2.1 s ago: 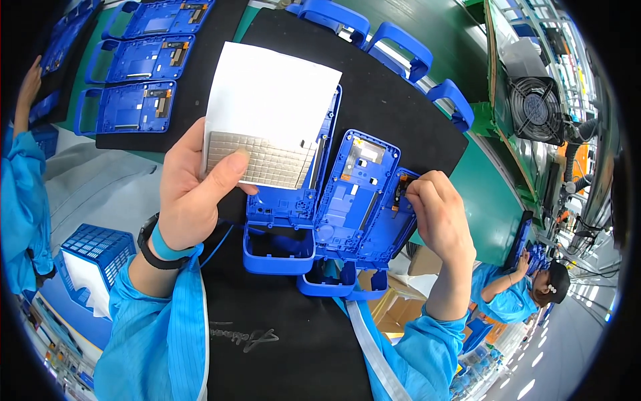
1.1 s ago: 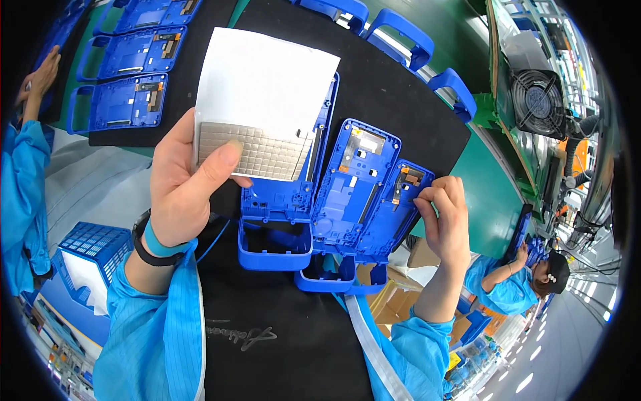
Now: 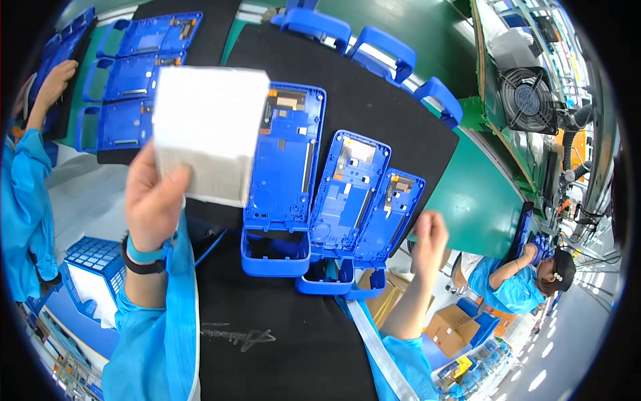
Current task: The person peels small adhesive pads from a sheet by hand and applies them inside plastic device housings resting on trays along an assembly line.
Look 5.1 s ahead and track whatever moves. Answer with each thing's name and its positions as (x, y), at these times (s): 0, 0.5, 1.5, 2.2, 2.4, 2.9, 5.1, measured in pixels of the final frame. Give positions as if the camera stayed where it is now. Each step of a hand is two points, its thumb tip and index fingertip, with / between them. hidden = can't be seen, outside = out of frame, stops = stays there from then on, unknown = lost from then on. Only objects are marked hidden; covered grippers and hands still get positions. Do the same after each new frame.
white sheet of silver adhesive pads: (208, 134) (234, 168) (408, 222) (456, 199) (427, 192) (364, 169) (285, 248)
black tray with three blue housings: (339, 172) (342, 171) (428, 222) (452, 232) (468, 217) (478, 221) (478, 221)
left hand: (173, 172)/(178, 127) (206, 205)/(218, 163) (367, 264)/(396, 198) (443, 208)/(450, 195) (408, 216)/(423, 183) (334, 211)/(345, 172) (253, 262)/(264, 244)
right hand: (422, 214)/(421, 216) (406, 235)/(405, 236) (460, 294)/(466, 272) (428, 282)/(430, 278) (454, 266)/(450, 259) (383, 199)/(392, 197) (290, 139)/(293, 138)

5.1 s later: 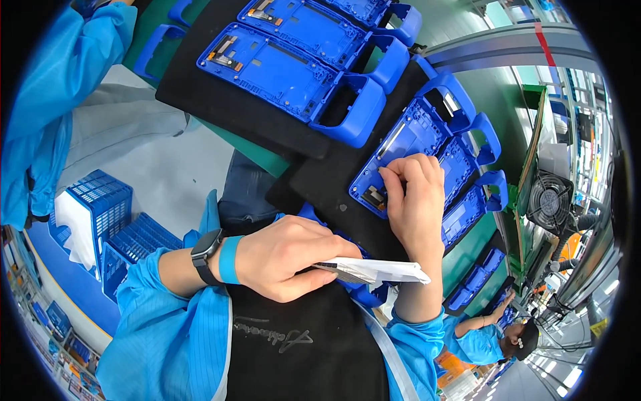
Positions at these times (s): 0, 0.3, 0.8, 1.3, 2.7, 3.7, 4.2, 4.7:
white sheet of silver adhesive pads: (373, 270) (374, 273) (376, 275) (384, 225) (358, 187) (363, 190) (371, 191) (386, 198)
left hand: (332, 273)/(354, 261) (333, 276)/(356, 262) (336, 278)/(358, 264) (352, 257)/(368, 225) (334, 223)/(343, 189) (337, 225)/(348, 190) (342, 228)/(357, 191) (359, 232)/(374, 199)
right hand: (387, 170)/(391, 171) (393, 187)/(397, 187) (390, 188)/(393, 186) (475, 213)/(470, 210) (427, 196)/(428, 195) (430, 208)/(433, 210) (426, 211)/(428, 212) (414, 237)/(427, 219)

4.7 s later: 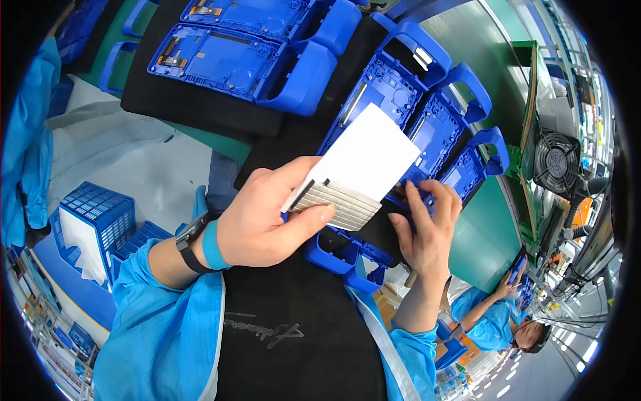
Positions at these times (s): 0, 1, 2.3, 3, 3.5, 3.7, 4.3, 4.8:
white sheet of silver adhesive pads: (354, 168) (375, 151) (358, 143) (372, 129) (361, 128) (361, 125) (402, 142) (496, 225)
black tray with three blue housings: (421, 148) (421, 148) (421, 148) (421, 148) (402, 159) (400, 152) (422, 155) (459, 198)
left hand: (326, 211)/(341, 172) (339, 196)/(352, 156) (327, 189)/(337, 152) (337, 171)/(348, 132) (334, 159)/(346, 132) (333, 159)/(346, 133) (368, 174)/(388, 147) (464, 244)/(468, 235)
right hand: (405, 212)/(416, 190) (453, 209)/(453, 211) (436, 215)/(439, 217) (452, 223)/(455, 215) (443, 222)/(443, 215) (439, 215)/(442, 208) (451, 221)/(461, 213) (477, 244)/(479, 240)

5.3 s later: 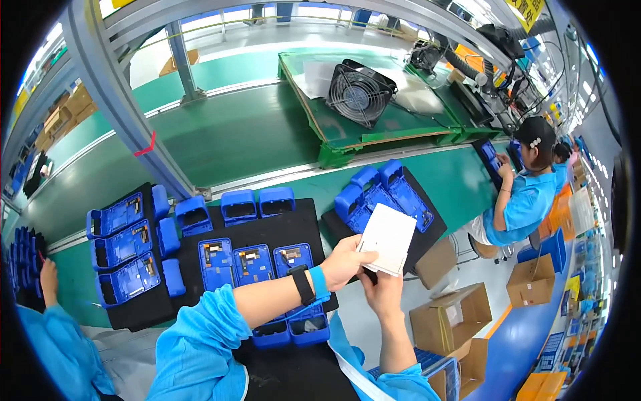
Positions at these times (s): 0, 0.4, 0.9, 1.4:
white sheet of silver adhesive pads: (386, 239) (299, 236) (268, 255) (238, 269)
black tray with three blue housings: (386, 211) (410, 197) stops
left hand: (376, 252)/(382, 242) (293, 257)/(299, 240) (264, 284)/(260, 263) (239, 300)/(234, 280)
right hand: (359, 278)/(366, 263) (450, 249)/(454, 246) (288, 268)/(284, 264) (243, 285)/(240, 284)

